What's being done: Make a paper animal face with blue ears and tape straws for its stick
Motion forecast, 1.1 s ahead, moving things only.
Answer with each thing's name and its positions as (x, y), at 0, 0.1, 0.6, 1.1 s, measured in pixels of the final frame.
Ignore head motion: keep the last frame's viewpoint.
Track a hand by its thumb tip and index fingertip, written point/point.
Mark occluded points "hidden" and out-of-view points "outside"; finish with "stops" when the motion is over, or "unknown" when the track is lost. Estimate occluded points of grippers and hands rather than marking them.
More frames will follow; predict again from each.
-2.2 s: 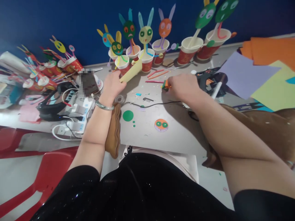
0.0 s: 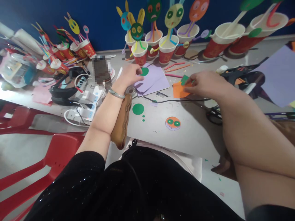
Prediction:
orange paper scrap: (181, 90) (185, 91) (195, 89) (195, 89)
left hand: (141, 79)/(141, 76) (146, 88)/(146, 80) (141, 84)/(143, 83) (142, 85)/(141, 80)
right hand: (184, 90)/(187, 87) (187, 89)/(190, 84) (162, 98)/(158, 96) (161, 99)/(157, 97)

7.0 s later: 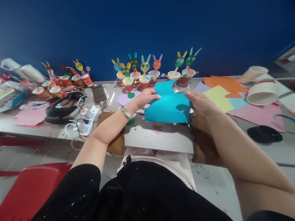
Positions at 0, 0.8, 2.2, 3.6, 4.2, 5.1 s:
large blue paper sheet: (168, 104) (159, 116) (164, 116) (164, 114) (163, 118) (162, 118)
left hand: (162, 97)/(154, 98) (161, 99)/(162, 101) (167, 101)/(152, 106) (167, 103)/(156, 108) (168, 106)/(157, 110) (169, 106)/(157, 107)

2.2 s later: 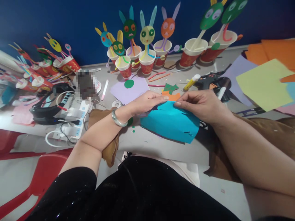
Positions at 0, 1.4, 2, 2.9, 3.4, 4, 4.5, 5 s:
large blue paper sheet: (171, 122) (171, 117) (169, 123) (168, 123) (169, 128) (168, 115) (170, 117) (170, 123)
left hand: (177, 97)/(155, 104) (178, 99)/(160, 106) (179, 105)/(161, 109) (180, 105)/(161, 106) (182, 111)/(166, 108) (173, 100)/(161, 103) (178, 104)/(160, 107) (180, 109)/(165, 108)
right hand: (171, 104)/(178, 107) (175, 98)/(183, 105) (169, 106)/(180, 109) (171, 108)/(178, 105) (168, 105)/(178, 109) (177, 111)/(187, 98) (174, 107)/(182, 102) (170, 109)/(179, 109)

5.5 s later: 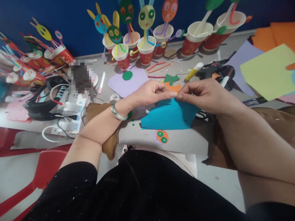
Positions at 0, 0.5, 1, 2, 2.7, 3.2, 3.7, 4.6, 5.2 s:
large blue paper sheet: (171, 115) (171, 113) (170, 110) (170, 116) (174, 106) (177, 112) (161, 109) (176, 147) (175, 133)
left hand: (186, 95)/(162, 99) (177, 97)/(164, 99) (175, 93)/(162, 97) (176, 98)/(166, 100) (170, 86)/(164, 89) (159, 66)/(160, 71) (149, 113)/(145, 100) (181, 129)/(176, 133) (193, 144)/(180, 118)
right hand: (170, 98)/(180, 100) (179, 87)/(185, 98) (174, 93)/(183, 93) (168, 96)/(175, 97) (175, 84)/(184, 87) (195, 84)/(205, 86) (218, 87)/(213, 92) (183, 130)/(178, 128) (197, 109)/(197, 107)

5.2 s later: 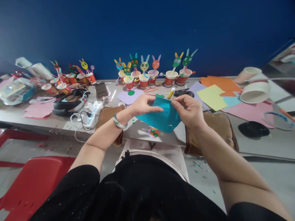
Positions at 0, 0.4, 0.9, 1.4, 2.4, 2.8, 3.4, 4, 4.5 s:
large blue paper sheet: (160, 115) (153, 100) (149, 107) (150, 110) (149, 113) (149, 110) (149, 111) stops
black-handled scissors: hidden (176, 113) (189, 112) (190, 115) (177, 117) (183, 114) (177, 116) (175, 113) (176, 115)
left hand: (166, 111)/(162, 106) (152, 89)/(152, 88) (153, 93)/(148, 98) (153, 99)/(146, 102) (154, 105)/(144, 107) (151, 100)/(145, 105) (152, 103)/(142, 105) (153, 105)/(142, 106) (153, 105)/(144, 108)
right hand: (169, 101)/(170, 103) (181, 114)/(184, 115) (188, 113)/(200, 117) (205, 123)/(194, 133) (190, 121)/(184, 133) (199, 119)/(191, 130) (190, 120)/(187, 132) (188, 114)/(180, 128) (187, 113)/(185, 126)

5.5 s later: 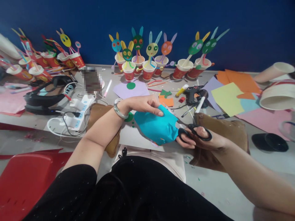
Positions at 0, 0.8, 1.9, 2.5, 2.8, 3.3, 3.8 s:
large blue paper sheet: (157, 125) (158, 127) hidden (229, 102) stops
black-handled scissors: (190, 130) (187, 121) hidden (193, 81) (164, 107) (180, 93) (184, 90)
small blue paper strip: hidden hidden (163, 84) (167, 88) (165, 95) (164, 98) (168, 96)
left hand: (168, 119)/(149, 112) (170, 119)/(147, 111) (162, 87)/(162, 89) (168, 89)/(163, 94) (164, 88)/(162, 96) (163, 99)/(165, 100) (174, 96)/(166, 101)
right hand: (199, 127)/(194, 144) (198, 124)/(199, 138) unknown

